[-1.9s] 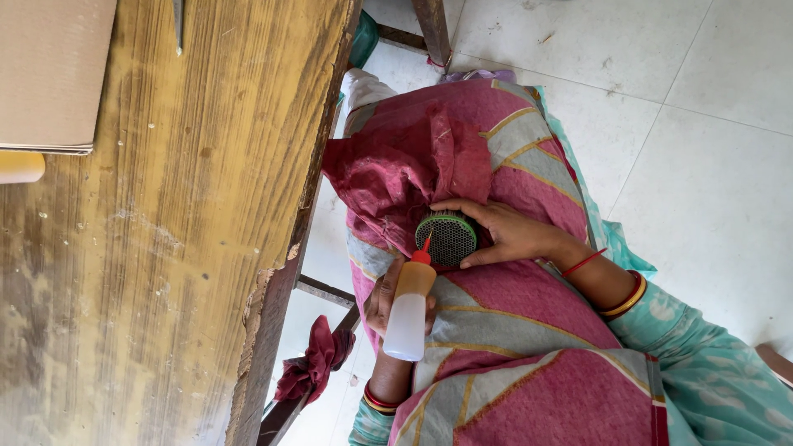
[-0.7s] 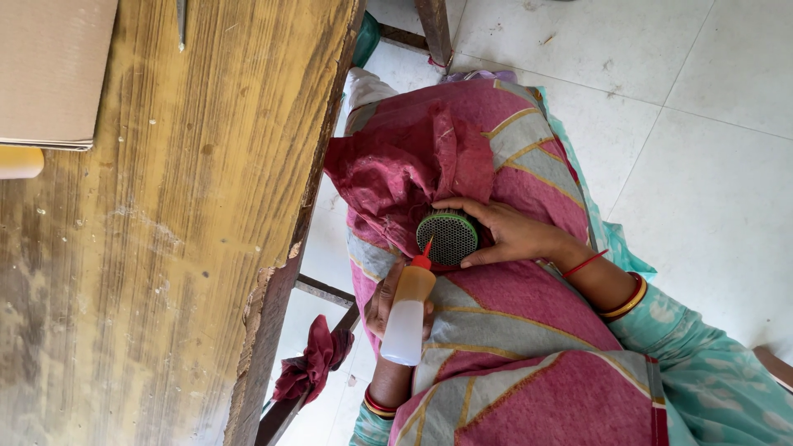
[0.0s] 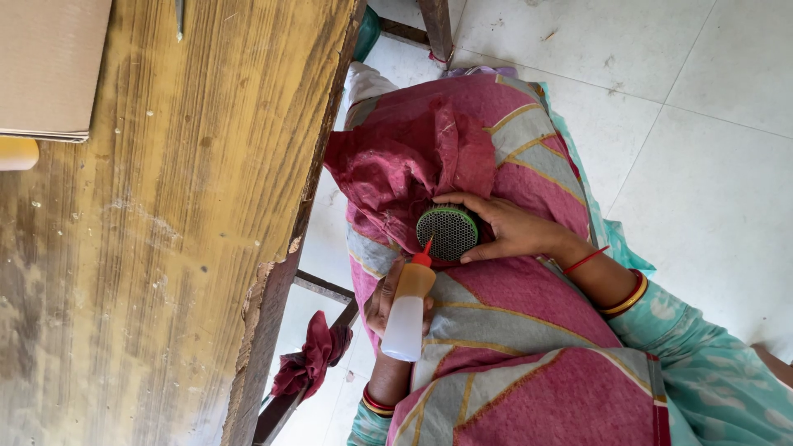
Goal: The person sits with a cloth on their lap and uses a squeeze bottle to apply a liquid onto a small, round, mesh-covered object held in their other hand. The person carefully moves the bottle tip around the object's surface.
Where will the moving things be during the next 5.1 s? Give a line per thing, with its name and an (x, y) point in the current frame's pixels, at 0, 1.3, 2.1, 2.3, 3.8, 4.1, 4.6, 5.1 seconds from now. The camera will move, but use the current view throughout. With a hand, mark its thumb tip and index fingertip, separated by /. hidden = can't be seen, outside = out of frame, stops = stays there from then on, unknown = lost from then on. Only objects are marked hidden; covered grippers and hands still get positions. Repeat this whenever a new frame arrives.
squeeze bottle with red nozzle: (408, 307) (408, 314) (407, 317) (407, 314) (407, 321) (407, 325) (409, 325) (398, 297)
left hand: (430, 289)/(398, 260) (428, 294)/(398, 268) (431, 300)/(400, 272) (428, 296)/(399, 269) (431, 305)/(398, 275) (432, 310)/(400, 279) (433, 311)/(403, 283) (425, 282)/(389, 250)

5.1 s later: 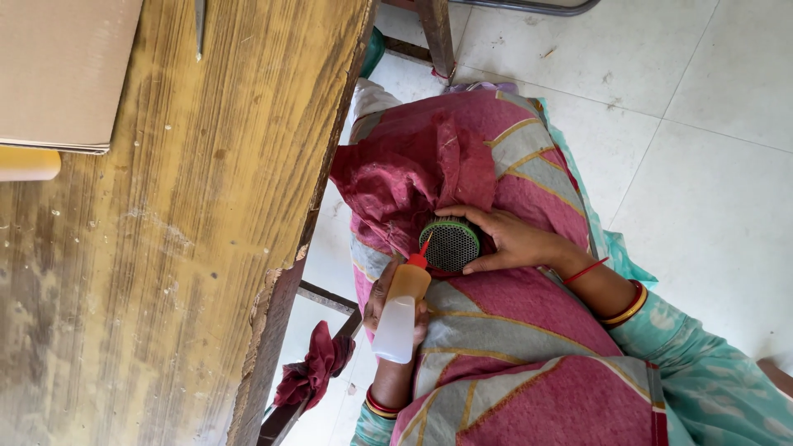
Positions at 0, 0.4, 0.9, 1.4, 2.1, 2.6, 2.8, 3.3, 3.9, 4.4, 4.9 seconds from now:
left hand: (428, 295)/(394, 262) (435, 292)/(401, 264) (434, 292)/(402, 264) (433, 291)/(406, 267) (433, 293)/(402, 266) (433, 297)/(404, 270) stops

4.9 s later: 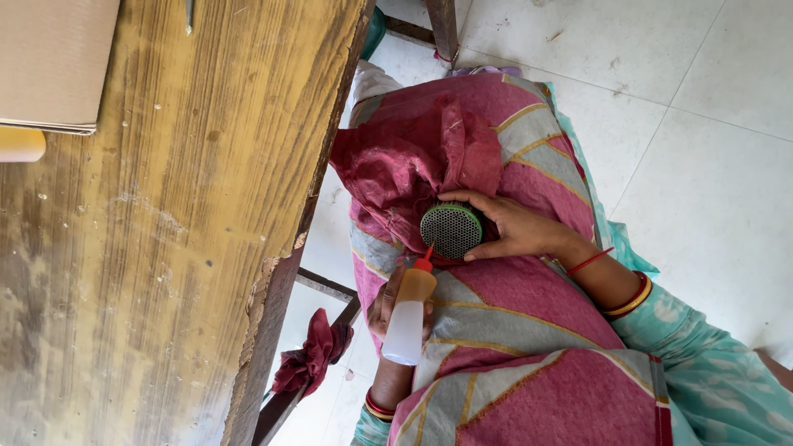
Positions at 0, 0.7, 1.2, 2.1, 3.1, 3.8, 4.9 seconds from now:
squeeze bottle with red nozzle: (409, 311) (407, 315) (407, 316) (409, 319) (383, 227) (393, 227) (369, 249)
round mesh-topped object with green rim: (451, 230) (451, 229) (451, 226) (453, 226) (452, 249) (452, 249) (452, 235)
left hand: (431, 294)/(402, 266) (430, 295)/(401, 267) (430, 298)/(404, 274) (433, 304)/(404, 275) (387, 221)/(404, 218) (399, 220)/(411, 220) (365, 248)/(394, 225)
right hand: (466, 262)/(442, 197) (467, 261)/(442, 194) (467, 260)/(441, 193) (468, 258)/(442, 194) (469, 207)/(457, 172) (458, 202)/(457, 165) (460, 271)/(437, 204)

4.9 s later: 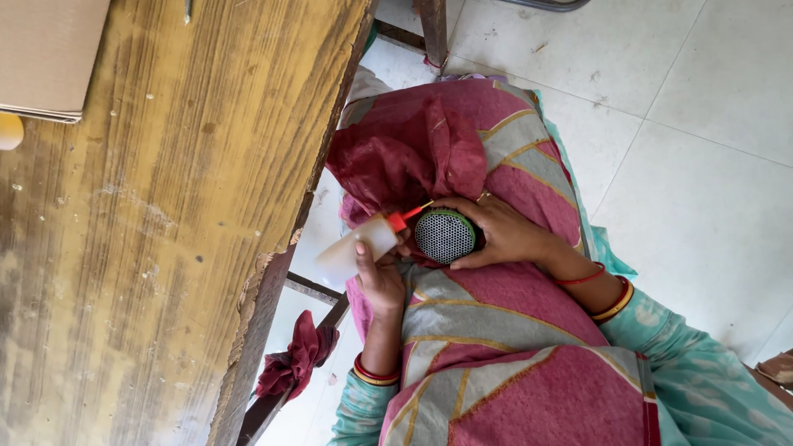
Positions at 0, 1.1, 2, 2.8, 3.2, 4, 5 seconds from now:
squeeze bottle with red nozzle: (359, 247) (401, 303) (408, 302) stops
left hand: (356, 246)/(384, 223) (425, 288)/(388, 256) (431, 286)/(400, 258) (431, 291)/(405, 264) (432, 289)/(398, 258) (432, 292)/(405, 268) (428, 291)/(396, 262)

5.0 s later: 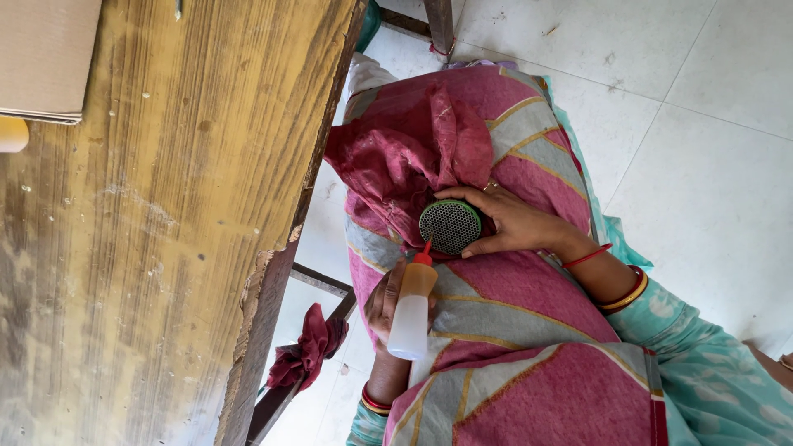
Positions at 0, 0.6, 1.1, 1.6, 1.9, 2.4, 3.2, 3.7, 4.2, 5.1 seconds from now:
left hand: (433, 290)/(401, 262) (435, 295)/(404, 267) (435, 299)/(401, 267) (439, 303)/(402, 270) (438, 303)/(402, 272) (437, 306)/(402, 274) (423, 279)/(396, 254) (430, 279)/(399, 256) (426, 279)/(402, 258) (422, 280)/(402, 261)

